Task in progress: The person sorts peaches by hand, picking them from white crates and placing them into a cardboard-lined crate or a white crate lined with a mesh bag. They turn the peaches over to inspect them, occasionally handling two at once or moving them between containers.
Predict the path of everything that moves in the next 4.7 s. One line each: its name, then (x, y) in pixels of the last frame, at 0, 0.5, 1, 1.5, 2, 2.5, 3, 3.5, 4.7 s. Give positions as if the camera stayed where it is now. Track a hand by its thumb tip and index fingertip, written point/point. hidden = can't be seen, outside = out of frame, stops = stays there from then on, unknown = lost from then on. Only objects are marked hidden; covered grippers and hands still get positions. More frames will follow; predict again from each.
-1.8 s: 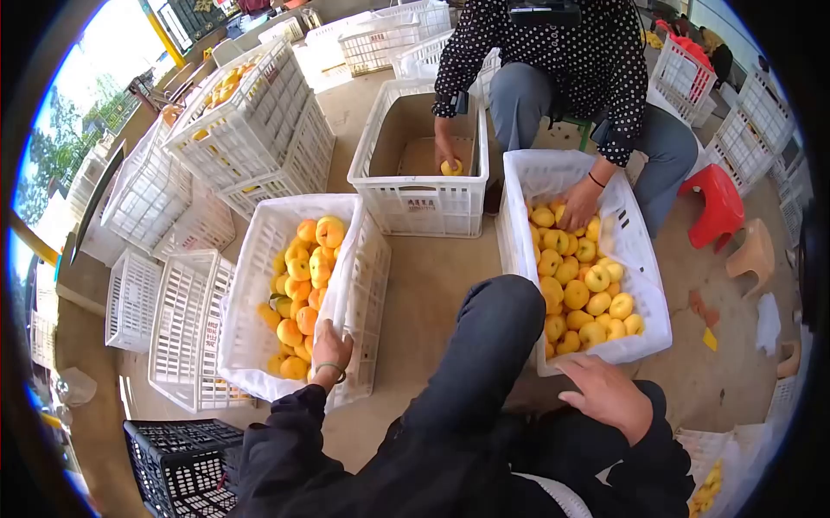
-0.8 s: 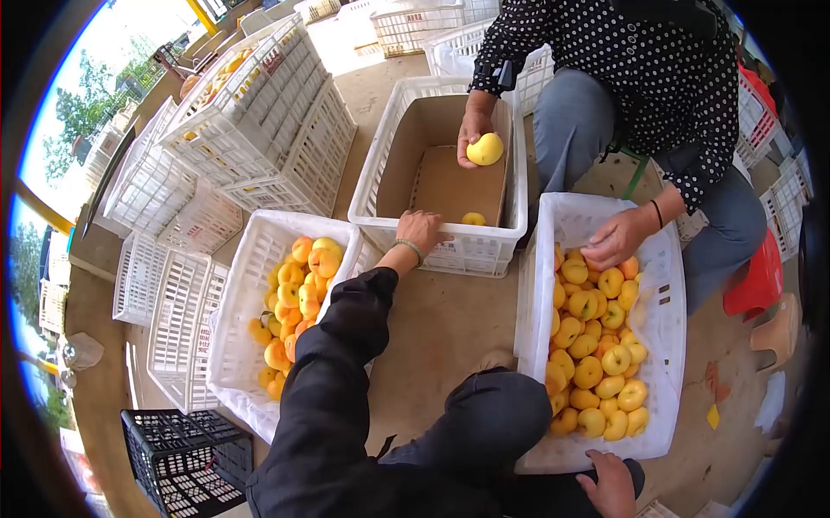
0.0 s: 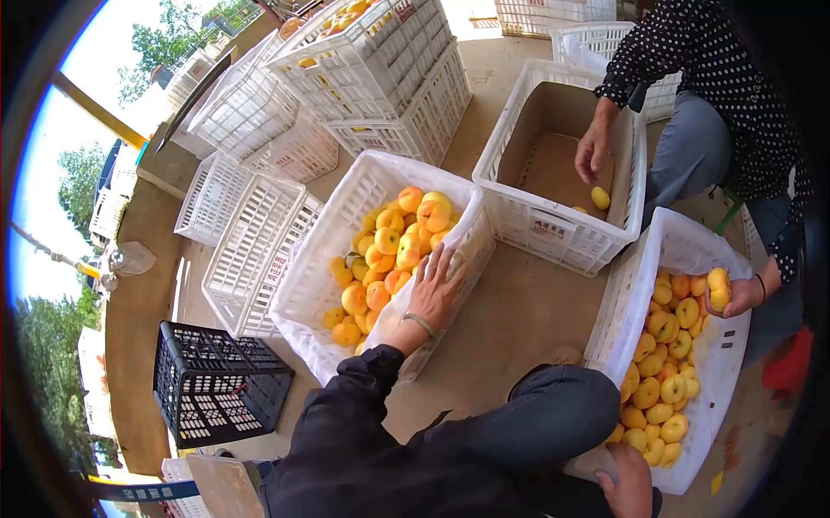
white crate lined with cardboard: (562, 166) (562, 166) (562, 166) (564, 165) (560, 225) (552, 240) (551, 242) (543, 253) (560, 244)
left hand: (456, 293)/(466, 269) (455, 233)/(474, 219) (457, 221)/(474, 200) (573, 225)/(557, 212) (537, 332)/(525, 317) (517, 343)/(517, 329) (514, 350)/(519, 329) (510, 334)/(516, 329) (514, 356)/(527, 331)
right hand: (606, 473)/(609, 453) (581, 481)/(588, 452) (591, 516)/(605, 493) (578, 517)/(594, 491) (578, 508)/(595, 488) outside outside outside (629, 419)/(640, 390)

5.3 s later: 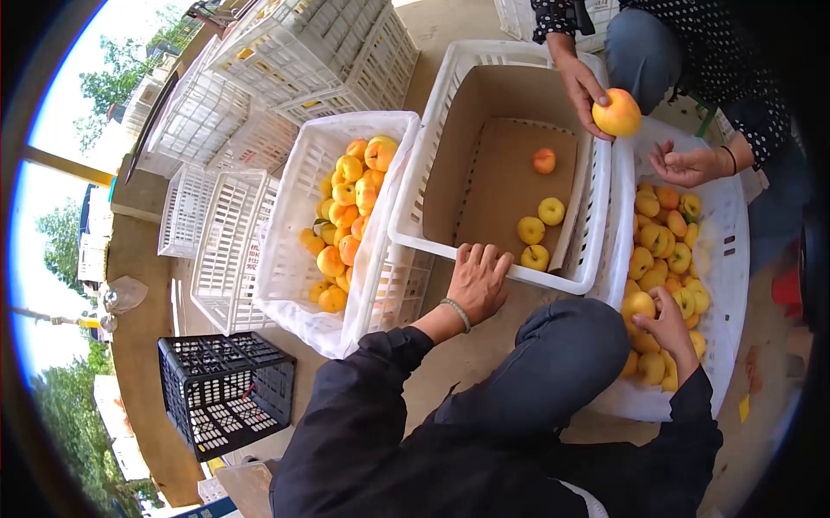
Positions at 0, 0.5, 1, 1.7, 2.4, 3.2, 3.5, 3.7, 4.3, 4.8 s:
yellow peach with an orange blush: (638, 308) (683, 298) (645, 292) (632, 302) hidden hidden hidden hidden hidden hidden
pale yellow peach: (682, 302) (682, 302) (678, 304) (729, 335) (737, 333) (756, 355) (619, 219) (570, 255) (562, 275) (581, 271)
golden flat peach: hidden hidden hidden hidden hidden hidden hidden hidden (643, 266) (633, 248)
left hand: (504, 292)/(508, 259) (700, 291)/(695, 281) (675, 291)/(655, 285) (613, 335)/(624, 324) (728, 356)/(761, 324) (748, 382)/(766, 319) (623, 204)/(630, 193) (576, 210)/(588, 236) (586, 240)/(585, 253) (637, 255)/(642, 233)
right hand: (634, 319)/(643, 299) (703, 308)/(683, 294) (683, 309)/(683, 291) (744, 335)/(724, 318) (758, 323)/(747, 300) (782, 389)/(782, 377) unknown

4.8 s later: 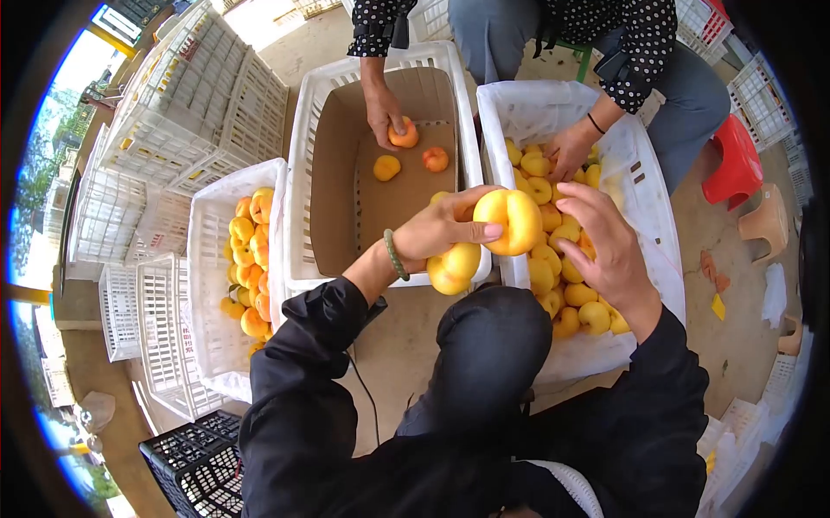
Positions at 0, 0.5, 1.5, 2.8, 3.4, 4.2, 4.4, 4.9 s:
pale yellow peach: (454, 265) (369, 252) hidden (368, 261) stops
golden flat peach: (507, 221) (396, 260) hidden (400, 255) stops
pale yellow flat peach: hidden (574, 237) (554, 211) (240, 300) (244, 249) stops
deep yellow peach: hidden (550, 259) (550, 259) hidden (536, 274) (541, 238) (519, 253) (518, 256)
left hand: (506, 229)/(515, 202) (390, 265)/(397, 247) (492, 227)/(494, 202) (217, 287)/(229, 282) (256, 293)/(254, 279) (535, 213)/(545, 214) (541, 219)/(542, 235) (543, 215)/(541, 240)
right hand: (569, 242)/(570, 209) (587, 256)/(585, 238) (566, 242)/(553, 188) (551, 292)/(548, 275) (554, 281)/(538, 248) (569, 215)/(553, 233) (561, 283)/(568, 267) (543, 318)/(540, 295)

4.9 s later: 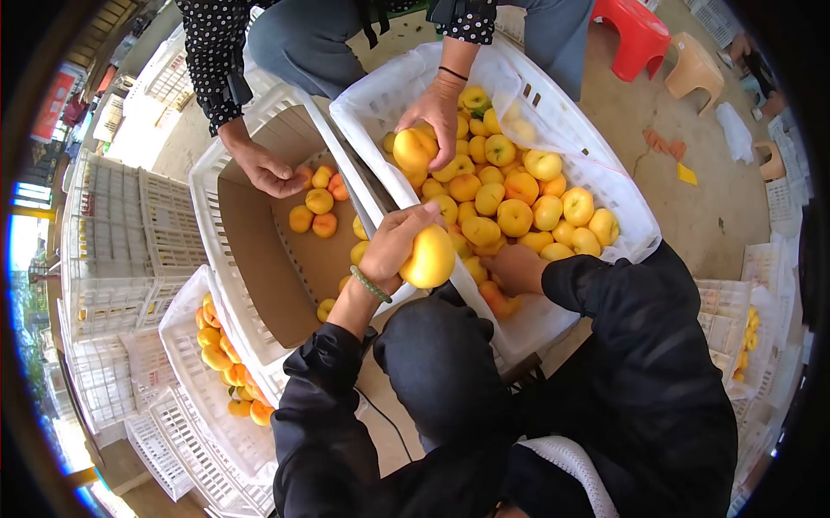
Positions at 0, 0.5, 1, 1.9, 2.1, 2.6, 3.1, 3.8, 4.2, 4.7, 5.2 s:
deep yellow peach: (428, 256) (439, 264) (289, 279) (327, 246) (414, 250) (345, 265) (436, 259) (284, 450) (291, 442) (361, 345) (421, 254)
red-orange peach: (498, 298) (484, 210) (304, 233) (324, 269) stops
large golden flat peach: hidden hidden hidden (471, 219) (498, 204) (371, 194) (490, 197) (255, 397) (257, 384) (373, 261) (441, 188)
yellow peach: hidden hidden hidden hidden hidden hidden hidden hidden (560, 218) (545, 167) (537, 164)
left hand: (432, 204)/(444, 229) (449, 187)/(478, 189) (307, 242)/(298, 215) (347, 199)/(349, 203) (456, 215)/(444, 209) (372, 205)/(372, 176) (484, 190)/(479, 178) (245, 416)/(257, 379) (237, 402)/(250, 371) (355, 276)/(373, 244) (434, 187)/(441, 177)
right hand: (505, 286)/(491, 265) (524, 252)/(472, 175) (513, 272)/(489, 240) (484, 241)/(473, 215) (511, 220)/(494, 190) (509, 195)/(499, 176) (503, 204)/(487, 181) (546, 318)/(522, 289) (497, 393)/(480, 348) (576, 200)/(570, 177) (550, 172)/(540, 157)

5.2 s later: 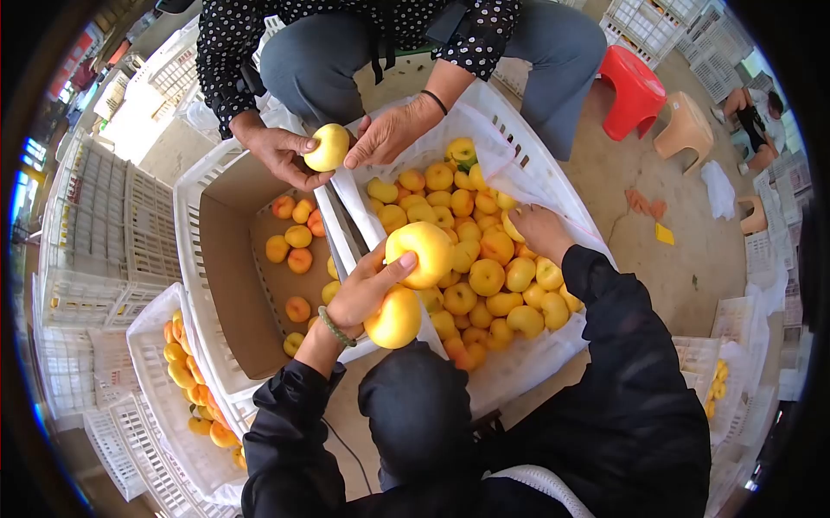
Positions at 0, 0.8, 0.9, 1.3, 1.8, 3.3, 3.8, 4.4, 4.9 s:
deep yellow peach: (393, 316) (396, 329) (381, 326) (346, 314) (385, 328) (328, 392) (265, 319) (269, 243) (294, 181)
large golden flat peach: (419, 254) (416, 253) (399, 251) (359, 251) (409, 270) (331, 319) (281, 273) (261, 189) (268, 163)
yellow peach: (516, 224) (457, 262) (443, 264) (420, 286) hidden (388, 305) (293, 266) (291, 249) hidden
left hand: (412, 255)/(421, 241) (372, 242)/(432, 255) (362, 252)/(420, 273) (335, 240)/(379, 243) (388, 260)/(410, 281) (277, 321)/(354, 329) (272, 271)/(281, 268) (235, 191)/(276, 181) (257, 154)/(282, 160)
right hand: (528, 234)/(520, 219) (472, 251)/(450, 253) (459, 244)/(439, 252) (458, 294)/(465, 259) (461, 238)/(447, 224) (567, 409)/(547, 372) (573, 320)/(561, 299) (569, 329)/(559, 308) (578, 344)/(569, 323)

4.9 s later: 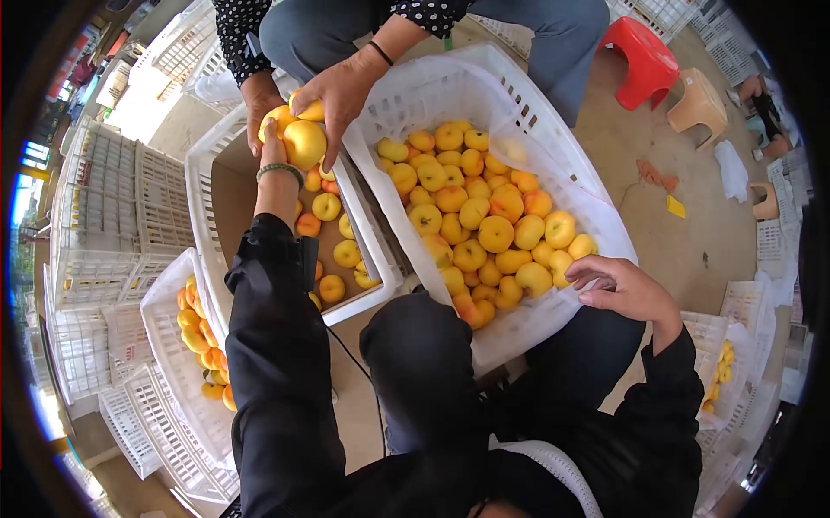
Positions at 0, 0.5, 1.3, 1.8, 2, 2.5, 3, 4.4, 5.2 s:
deep yellow peach: (303, 142) (287, 133) hidden hidden hidden hidden hidden hidden hidden
greenish-yellow peach: hidden hidden (467, 216) (466, 212) (434, 209) (432, 216) (368, 195) hidden (325, 243)
orange-yellow flat peach: hidden hidden hidden hidden hidden hidden hidden (349, 238) (311, 274)
left hand: (267, 118)/(291, 123) (246, 119)/(276, 108) (390, 211)/(397, 212) (393, 204)/(401, 205) (392, 201)/(399, 201) (382, 205)/(389, 205) (369, 177)/(378, 175) (365, 247)/(363, 205) (312, 285)/(313, 263)
right hand: (584, 298)/(576, 278) (506, 224)/(495, 199) (471, 217)/(461, 201) (463, 216)/(464, 196) (459, 171)/(455, 172) (451, 227)/(432, 195) (465, 233)/(449, 207) (413, 230)/(382, 175) (445, 250)/(436, 226)

